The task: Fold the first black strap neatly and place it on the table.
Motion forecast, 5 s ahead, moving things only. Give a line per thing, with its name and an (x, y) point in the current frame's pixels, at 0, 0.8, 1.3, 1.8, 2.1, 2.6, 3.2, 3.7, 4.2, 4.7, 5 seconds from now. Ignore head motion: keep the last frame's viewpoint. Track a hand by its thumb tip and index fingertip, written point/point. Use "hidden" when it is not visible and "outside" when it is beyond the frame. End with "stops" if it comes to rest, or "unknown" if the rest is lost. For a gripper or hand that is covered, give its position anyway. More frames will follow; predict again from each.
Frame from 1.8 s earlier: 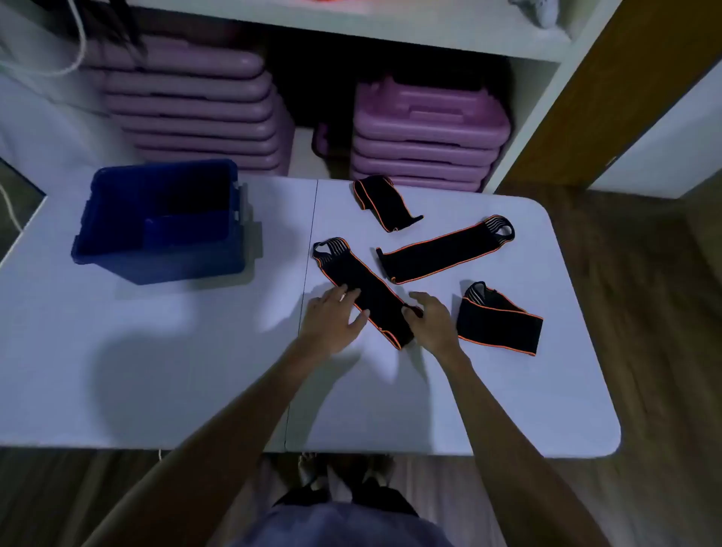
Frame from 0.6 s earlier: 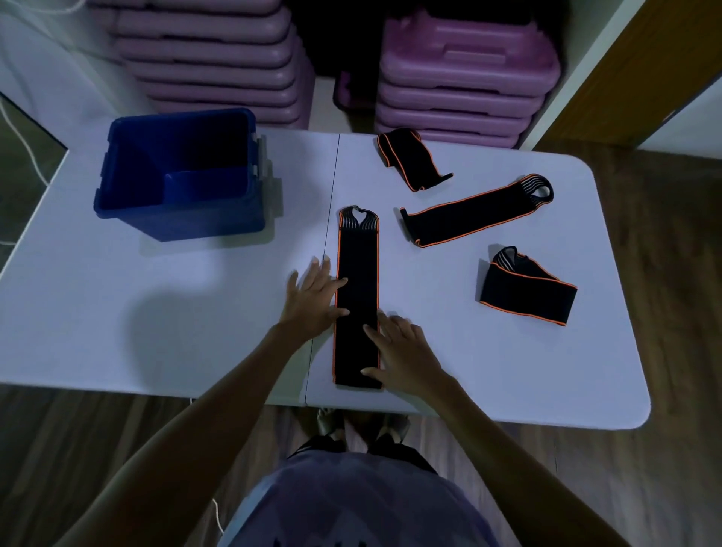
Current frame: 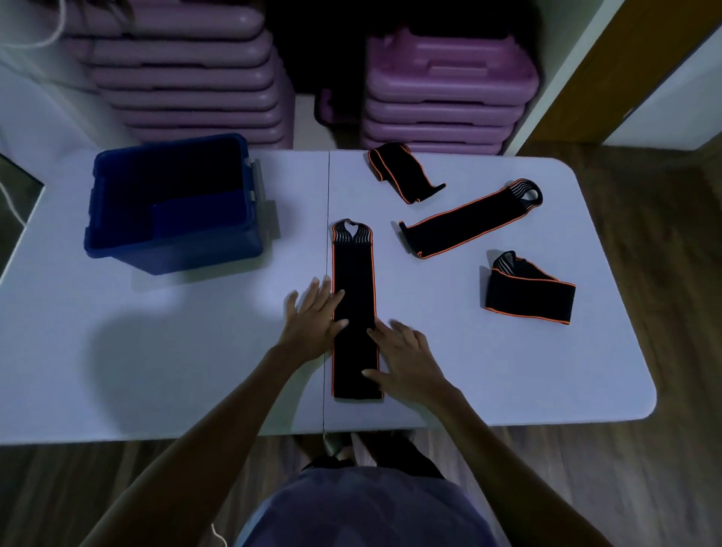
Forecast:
black strap with orange edges: (355, 312) (349, 313) (349, 313) (349, 313) (349, 313) (349, 313) (357, 285) (359, 287) (366, 288) (365, 284) (365, 281)
black strap with orange edges: (470, 220) (470, 219) (477, 215) (389, 265) (351, 312) (348, 316) (358, 284) (360, 284) (366, 287) (365, 283) (365, 280)
left hand: (347, 317)/(338, 295) (421, 236)/(413, 223) (427, 250)/(424, 254) (358, 338)/(358, 335) (324, 385)/(325, 381) (330, 361)/(319, 357) (341, 253)/(352, 251) (328, 293)/(332, 305) (335, 345)/(336, 359) (361, 351)/(367, 336) (358, 337)/(355, 338)
right hand: (364, 367)/(370, 326) (522, 219)/(527, 220) (529, 177)/(531, 167) (420, 190)/(424, 185) (366, 243)/(366, 238) (364, 246)/(373, 244) (391, 220)/(389, 221) (393, 271)/(393, 276) (398, 312)/(402, 332) (382, 349)/(378, 333) (381, 333)/(378, 333)

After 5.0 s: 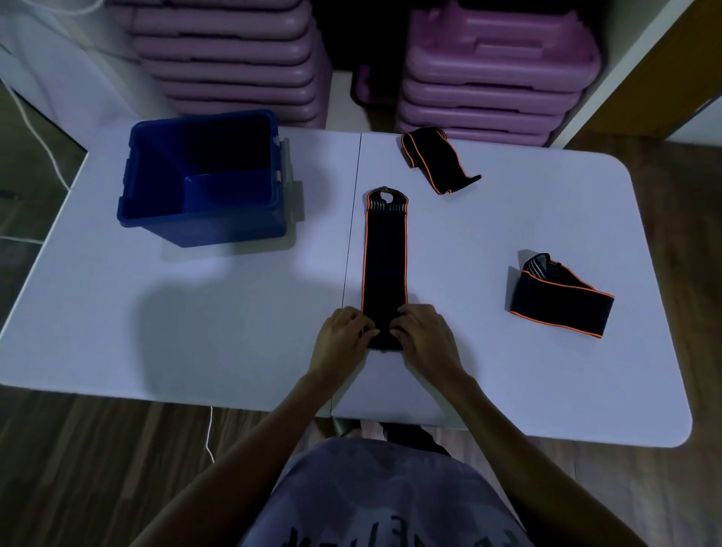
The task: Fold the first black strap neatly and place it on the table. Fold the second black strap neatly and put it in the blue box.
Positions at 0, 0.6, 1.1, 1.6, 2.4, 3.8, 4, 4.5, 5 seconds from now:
black strap with orange edges: (386, 272) (386, 266) (389, 280) (394, 275) (396, 286) (191, 281) (187, 277) (182, 285) (182, 285)
black strap with orange edges: (386, 271) (386, 265) (389, 278) (394, 274) (396, 286) (192, 282) (188, 277) (182, 285) (182, 285)
left hand: (372, 328)/(370, 329) (370, 311)/(369, 307) (375, 343)/(370, 310) (377, 294)/(365, 309) (387, 287)/(368, 289) (183, 298)/(173, 282) (185, 283)/(180, 273) (415, 208)/(417, 201) (444, 204)/(450, 204)
right hand: (397, 327)/(394, 326) (397, 311)/(394, 303) (401, 337)/(400, 309) (400, 307)/(407, 290) (409, 301)/(415, 289) (201, 302)/(199, 302) (228, 280)/(228, 274) (473, 188)/(465, 178) (469, 200)/(458, 205)

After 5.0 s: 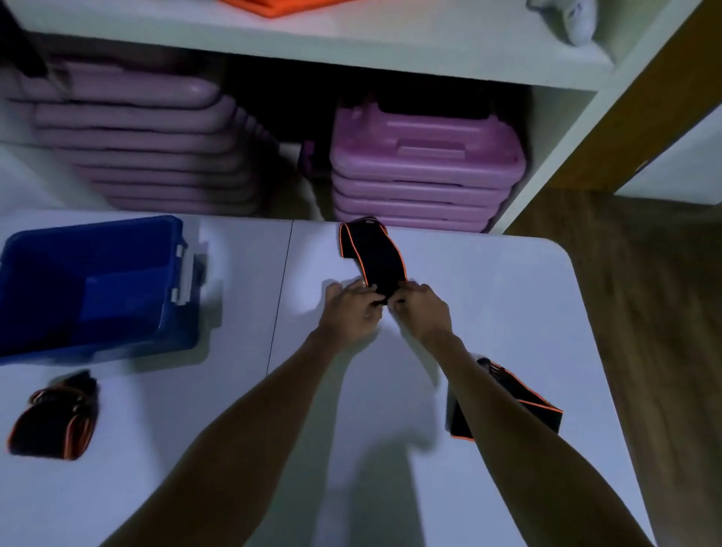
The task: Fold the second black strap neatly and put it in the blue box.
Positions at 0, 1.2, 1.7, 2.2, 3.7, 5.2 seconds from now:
black strap with orange edges: (376, 256) (350, 359) (341, 401) stops
black strap with orange edges: (519, 404) (519, 404) (519, 404) (499, 405) (451, 423) (397, 351)
left hand: (374, 308)/(382, 305) (329, 423)/(326, 390) (324, 462)/(327, 417) (478, 430)/(458, 418) (402, 470)/(396, 476) (350, 445)/(348, 410)
right hand: (401, 302)/(392, 305) (350, 421)/(362, 369) (349, 454)/(365, 398) (546, 395)/(548, 383) (557, 440)/(535, 417) (447, 299)/(450, 298)

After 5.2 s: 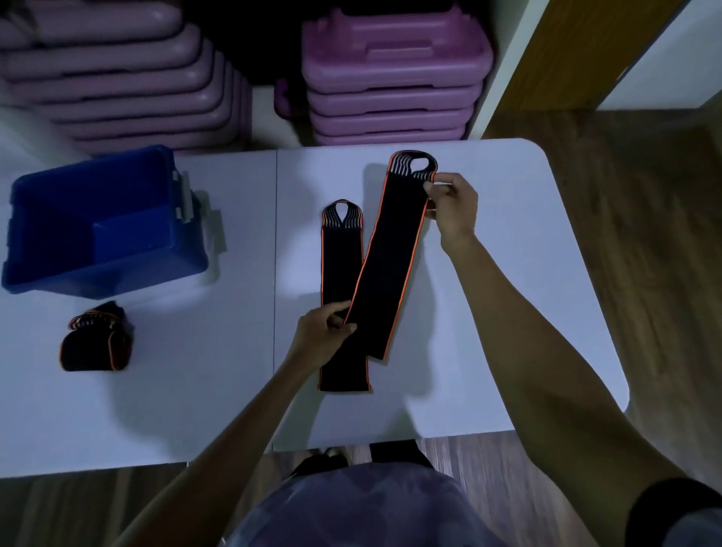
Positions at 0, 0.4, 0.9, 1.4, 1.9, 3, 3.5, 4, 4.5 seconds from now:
black strap with orange edges: (390, 255) (339, 309) (340, 295) (340, 295) (341, 293) (338, 304) (337, 295) (335, 285) (335, 285)
left hand: (356, 323)/(351, 298) (331, 375)/(320, 359) (329, 357)/(322, 340) (328, 356)/(322, 345) (328, 296)/(324, 274) (332, 402)/(338, 368) (326, 360)/(329, 353) (323, 348)/(324, 338) (329, 362)/(322, 331)
right hand: (427, 187)/(429, 184) (352, 241)/(354, 235) (359, 221)/(358, 217) (354, 223)/(359, 222) (363, 287)/(353, 266) (354, 403)/(353, 375) (354, 357)/(351, 353) (357, 352)/(353, 337) (353, 355)/(358, 324)

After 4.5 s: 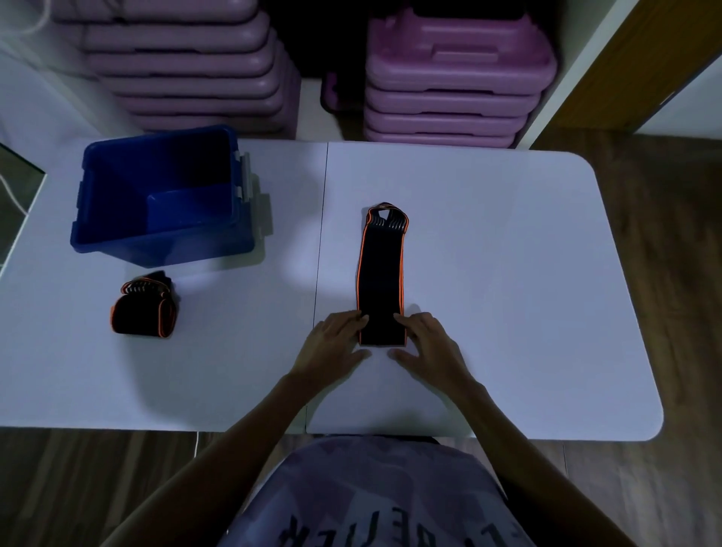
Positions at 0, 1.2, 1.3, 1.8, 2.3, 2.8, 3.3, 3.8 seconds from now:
black strap with orange edges: (381, 277) (389, 291) (389, 290) (391, 283) (389, 303) (386, 291) (314, 232) (25, 145)
black strap with orange edges: (381, 277) (389, 291) (389, 290) (391, 283) (389, 303) (386, 291) (314, 232) (25, 145)
left hand: (367, 352)/(361, 321) (374, 333)/(364, 313) (374, 325)/(362, 316) (376, 293)/(364, 291) (385, 328)/(364, 318) (378, 287)/(370, 294) (317, 252)/(306, 241) (98, 224)/(67, 214)
right hand: (391, 347)/(397, 318) (391, 337)/(398, 306) (391, 332)/(398, 303) (400, 296)/(403, 311) (403, 293)/(415, 316) (397, 295)/(395, 293) (336, 245)/(337, 222) (123, 168)/(143, 149)

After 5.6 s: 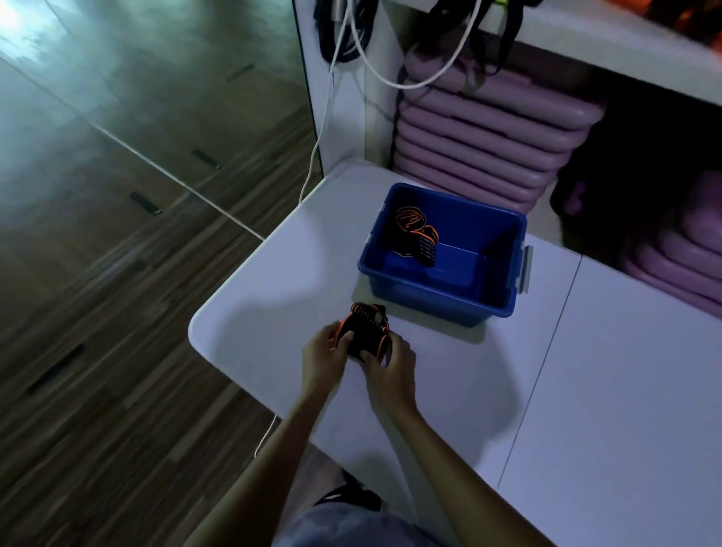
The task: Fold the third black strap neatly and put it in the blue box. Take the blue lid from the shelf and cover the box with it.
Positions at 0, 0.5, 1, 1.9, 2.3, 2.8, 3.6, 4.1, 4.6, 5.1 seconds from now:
black strap with orange edges: (364, 332) (423, 235) (398, 251) hidden hidden hidden hidden hidden hidden hidden
black strap with orange edges: (364, 332) (423, 235) (398, 251) hidden hidden hidden hidden hidden hidden hidden
blue plastic lid with handle: hidden hidden hidden hidden hidden hidden outside (469, 241) (448, 242) (448, 240)
left hand: (348, 335)/(343, 325) (368, 255)/(357, 241) (362, 257)/(368, 248) (446, 174)/(445, 167) unknown
right hand: (363, 353)/(374, 340) (432, 243)/(441, 226) (376, 259)/(397, 262) (520, 176)/(508, 171) unknown

